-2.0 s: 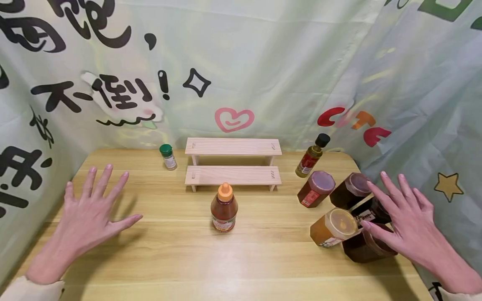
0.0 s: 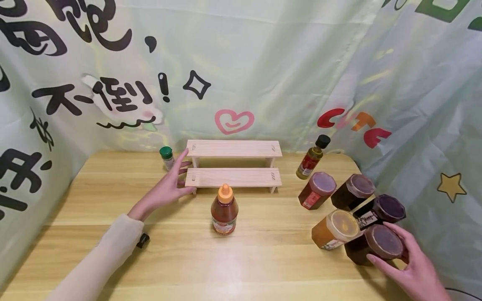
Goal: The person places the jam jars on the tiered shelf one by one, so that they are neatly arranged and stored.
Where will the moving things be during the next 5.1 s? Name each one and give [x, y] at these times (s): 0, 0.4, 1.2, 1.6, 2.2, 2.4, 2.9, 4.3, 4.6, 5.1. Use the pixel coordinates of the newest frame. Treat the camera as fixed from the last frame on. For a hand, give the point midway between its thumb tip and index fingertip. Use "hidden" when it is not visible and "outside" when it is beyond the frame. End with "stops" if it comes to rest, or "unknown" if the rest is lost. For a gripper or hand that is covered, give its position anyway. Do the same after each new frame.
dark jam jar with magenta label: [373, 246] [377, 247] [410, 216] [367, 183] [318, 160] [302, 153] [263, 140] [214, 132] stops
right hand: [382, 240] [389, 241] [432, 209] [385, 176] [328, 150] [310, 144] [268, 130] [216, 123] stops

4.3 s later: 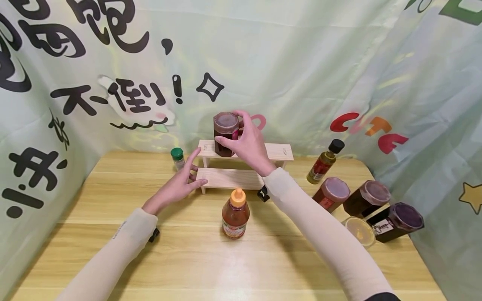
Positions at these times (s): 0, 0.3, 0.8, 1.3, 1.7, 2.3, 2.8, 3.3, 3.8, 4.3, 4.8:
yellow jam jar: [357, 232] [357, 232] [357, 232] [357, 232] [357, 232] [357, 232] [357, 232] [357, 232] [365, 242] [360, 242] [355, 238]
right hand: [228, 125] [227, 125] [228, 126] [249, 130] [280, 132] [341, 153] [370, 197] [370, 223] [357, 232] [357, 236] [353, 232]

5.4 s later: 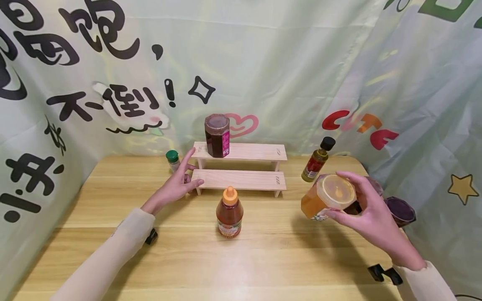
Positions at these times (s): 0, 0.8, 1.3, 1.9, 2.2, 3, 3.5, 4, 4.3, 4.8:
yellow jam jar: [328, 197] [294, 157] [274, 145] [262, 138] stops
right hand: [338, 194] [303, 149] [281, 136] [268, 129] [265, 127] [278, 131] [311, 141] [334, 160] [336, 173] [332, 187]

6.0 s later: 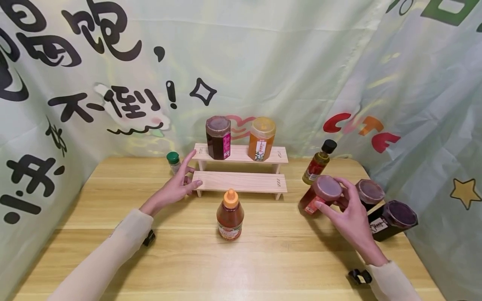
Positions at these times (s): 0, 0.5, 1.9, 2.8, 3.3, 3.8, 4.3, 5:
red jam jar with red label: [319, 196] [302, 183] [224, 172] [209, 170] stops
right hand: [330, 192] [313, 177] [227, 165] [214, 164] [216, 164] [236, 163] [274, 165] [350, 172]

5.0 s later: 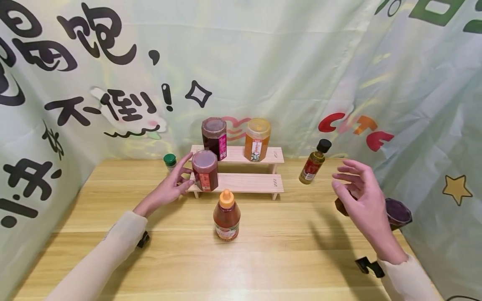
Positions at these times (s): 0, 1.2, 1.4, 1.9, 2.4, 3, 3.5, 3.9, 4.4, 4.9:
dark purple jam jar with white label: [396, 215] [396, 215] [385, 218] [384, 218] [382, 220] [376, 221] [363, 212] [344, 204] [319, 191] [288, 184]
right hand: [344, 171] [400, 205] [398, 208] [397, 212] [397, 215] [389, 215] [376, 207] [356, 196] [329, 184] [296, 177]

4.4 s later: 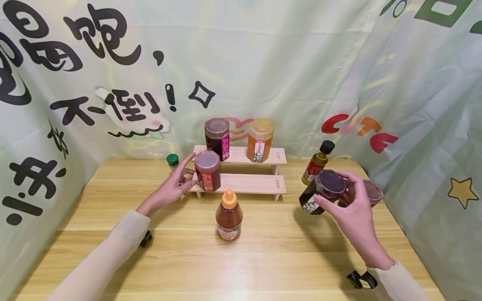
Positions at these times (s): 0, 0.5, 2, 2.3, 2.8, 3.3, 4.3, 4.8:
dark purple jam jar with white label: [322, 192] [291, 185] [242, 174] stops
right hand: [332, 185] [299, 178] [246, 168] [245, 166] [244, 165] [245, 165] [263, 171] [299, 171]

